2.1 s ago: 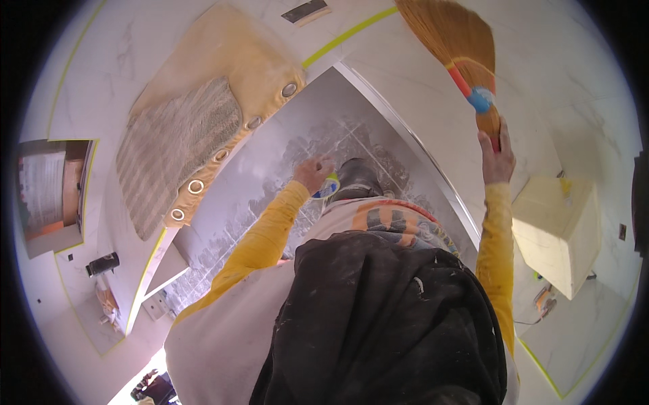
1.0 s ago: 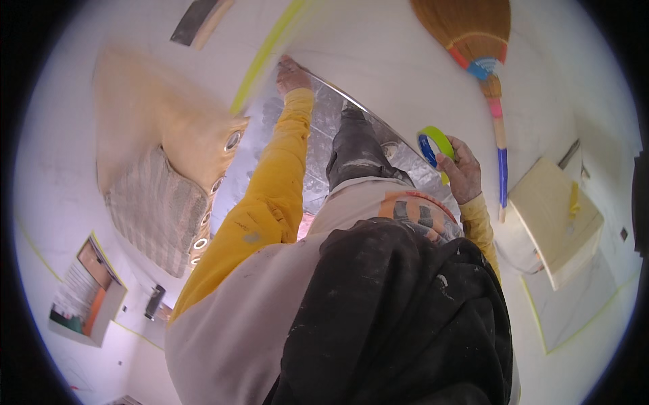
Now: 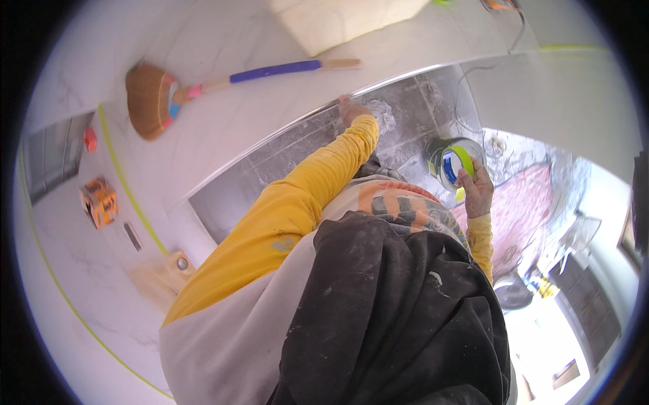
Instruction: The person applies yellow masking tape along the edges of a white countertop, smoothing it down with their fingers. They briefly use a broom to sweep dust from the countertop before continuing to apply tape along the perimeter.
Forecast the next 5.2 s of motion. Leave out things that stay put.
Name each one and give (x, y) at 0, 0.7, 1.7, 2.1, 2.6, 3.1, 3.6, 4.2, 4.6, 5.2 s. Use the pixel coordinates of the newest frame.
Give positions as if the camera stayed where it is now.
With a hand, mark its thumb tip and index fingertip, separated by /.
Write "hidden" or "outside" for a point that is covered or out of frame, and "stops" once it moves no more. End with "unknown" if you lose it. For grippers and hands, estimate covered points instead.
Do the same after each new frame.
yellow masking tape roll with blue core: (457, 165) (508, 180) (501, 220) (518, 203) (495, 212) (479, 218) (500, 205) (515, 201) (517, 214) (519, 197)
left hand: (364, 112)/(357, 101) (462, 61)/(476, 56) (533, 52)/(526, 43) (534, 47)/(525, 38) (535, 56)/(536, 50) (525, 55)/(533, 51) (520, 57)/(520, 56) (490, 66)/(499, 50) (489, 57)/(489, 42) outside
right hand: (460, 169)/(463, 157) (510, 185)/(512, 182) (503, 221)/(503, 221) (520, 204)/(520, 204) (496, 213)/(495, 215) (477, 217)/(477, 221) (502, 207)/(501, 209) (517, 204)/(517, 204) (519, 218)/(518, 216) (521, 200)/(522, 198)

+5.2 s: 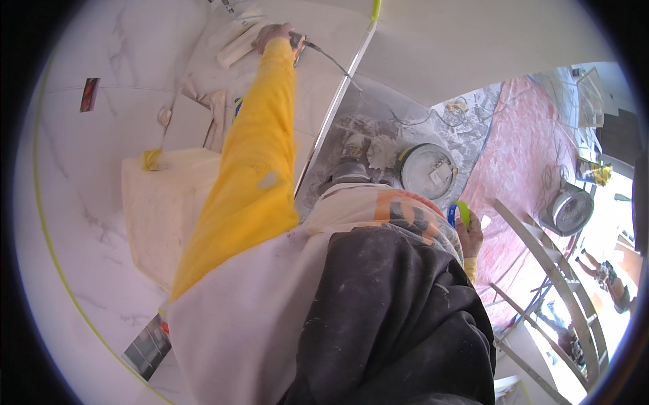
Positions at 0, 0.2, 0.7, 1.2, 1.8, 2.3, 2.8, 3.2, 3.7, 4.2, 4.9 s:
yellow masking tape roll with blue core: (458, 215) (453, 224) (453, 244) (398, 307) (461, 259) (429, 222) (340, 308) (329, 339) (314, 341) (318, 347) (293, 317)
orange and grey electric sander: (288, 44) (282, 61) (421, 126) (437, 176) stops
left hand: (287, 27)/(264, 49) (283, 46)/(261, 64) (413, 147)/(425, 112) (434, 188)/(442, 189) (392, 197)/(399, 188) (427, 233)/(432, 229) (316, 309)/(328, 301) (308, 343)/(315, 334) (310, 345)/(313, 332) (334, 358)/(321, 344) (300, 323)/(289, 315)
right hand: (459, 219)/(465, 210) (452, 228)/(458, 219) (451, 247)/(458, 241) (397, 309)/(400, 309) (456, 261)/(465, 257) (423, 241)/(447, 216) (353, 317)/(349, 305) (332, 333)/(327, 327) (326, 342)/(316, 329) (332, 350)/(330, 343) (498, 78)/(491, 69)

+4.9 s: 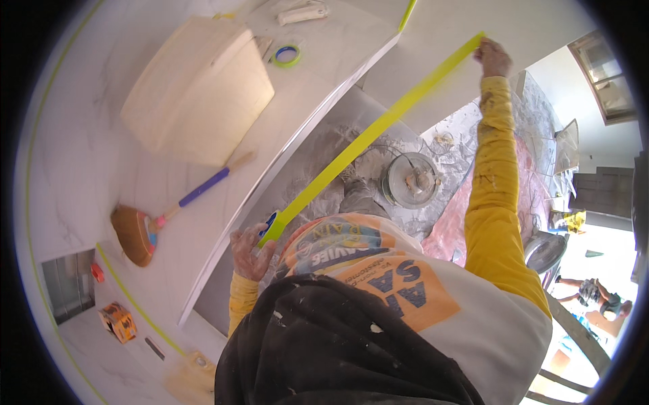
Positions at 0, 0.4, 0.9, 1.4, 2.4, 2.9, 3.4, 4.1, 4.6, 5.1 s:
yellow masking tape roll with blue core: (268, 231) (288, 147) (307, 108) (308, 114) (309, 114) (308, 108) (306, 111) (306, 139) (298, 163) (290, 152)
left hand: (274, 244)/(264, 227) (292, 161)/(281, 155) (316, 113)/(304, 114) (316, 117)/(305, 119) (317, 118)/(307, 120) (314, 112)/(304, 113) (314, 113)/(303, 115) (313, 138)/(301, 138) (301, 147)/(299, 152) (298, 142)/(288, 153)
right hand: (479, 41)/(475, 38) (411, 41)/(409, 42) (399, 40)/(399, 42) (400, 38)/(399, 41) (398, 39)/(397, 41) (400, 43)/(402, 50) (401, 35)/(400, 40) (404, 41)/(412, 37) (398, 45)/(407, 43) (400, 44)/(408, 42)

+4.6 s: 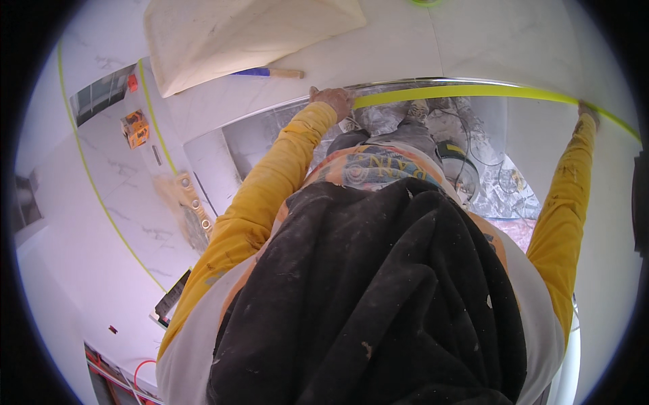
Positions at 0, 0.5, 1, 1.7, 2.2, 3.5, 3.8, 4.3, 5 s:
yellow masking tape roll with blue core: (345, 106) (355, 85) (352, 93) (355, 93) (348, 94) (358, 90) (330, 90) (247, 110) (252, 105)
left hand: (359, 97)/(360, 94) (368, 85)/(355, 82) (371, 83)/(358, 80) (371, 82)/(355, 76) (368, 82)/(355, 79) (365, 101)/(363, 80) (338, 101)/(333, 68) (247, 116)/(247, 98) (252, 103)/(245, 102)
right hand: (592, 110)/(601, 121) (595, 112)/(602, 122) (598, 115)/(605, 126) (597, 118)/(604, 129) (591, 105)/(591, 125) (413, 106)/(417, 75) (422, 101)/(421, 71) (445, 110)/(428, 70) (453, 109)/(435, 68)

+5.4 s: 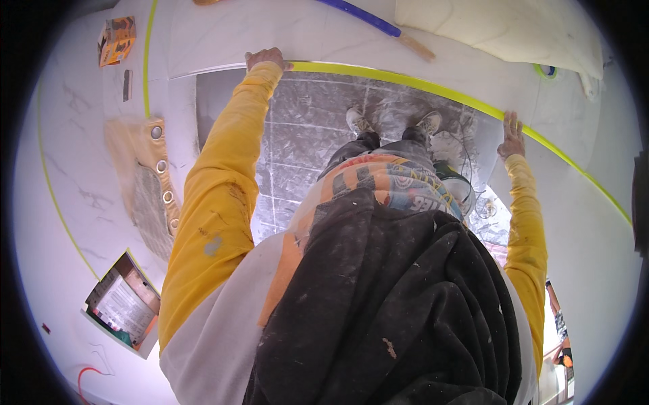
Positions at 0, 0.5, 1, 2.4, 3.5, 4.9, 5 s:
yellow masking tape roll with blue core: (287, 67) (287, 65) (273, 67) (176, 86) (200, 74) stops
left hand: (291, 66)/(277, 65) (291, 64)/(278, 61) (290, 65)/(279, 59) (179, 84)/(177, 81) (199, 71)/(195, 71) stops
right hand: (507, 146)/(506, 110) (506, 147)/(507, 111) (461, 131)/(459, 95) (334, 86)/(318, 60) (338, 88)/(318, 59) stops

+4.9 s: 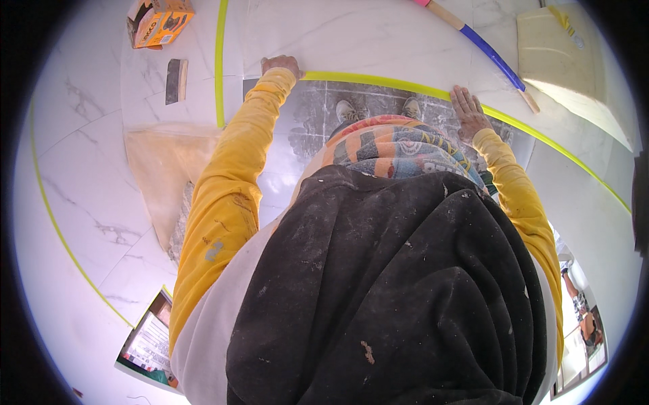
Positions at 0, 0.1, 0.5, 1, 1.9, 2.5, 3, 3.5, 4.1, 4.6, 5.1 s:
yellow masking tape roll with blue core: (300, 76) (300, 75) (299, 75) (302, 77) (246, 86) (176, 102) (179, 95) (180, 93) (208, 82) stops
left hand: (302, 74)/(289, 71) (303, 74)/(289, 72) (304, 74)/(289, 71) (301, 75)/(290, 69) (243, 85)/(251, 83) (186, 101)/(174, 100) (185, 99)/(174, 101) (187, 96)/(176, 97) (214, 87)/(202, 83) (216, 88)/(204, 85) (211, 90)/(200, 87)
right hand: (468, 125)/(454, 91) (467, 125)/(454, 91) (467, 124)/(453, 91) (404, 106)/(388, 77) (339, 103)/(320, 66) (334, 102)/(315, 67) (280, 111)/(264, 91) (267, 112)/(253, 88) (267, 107)/(254, 81) stops

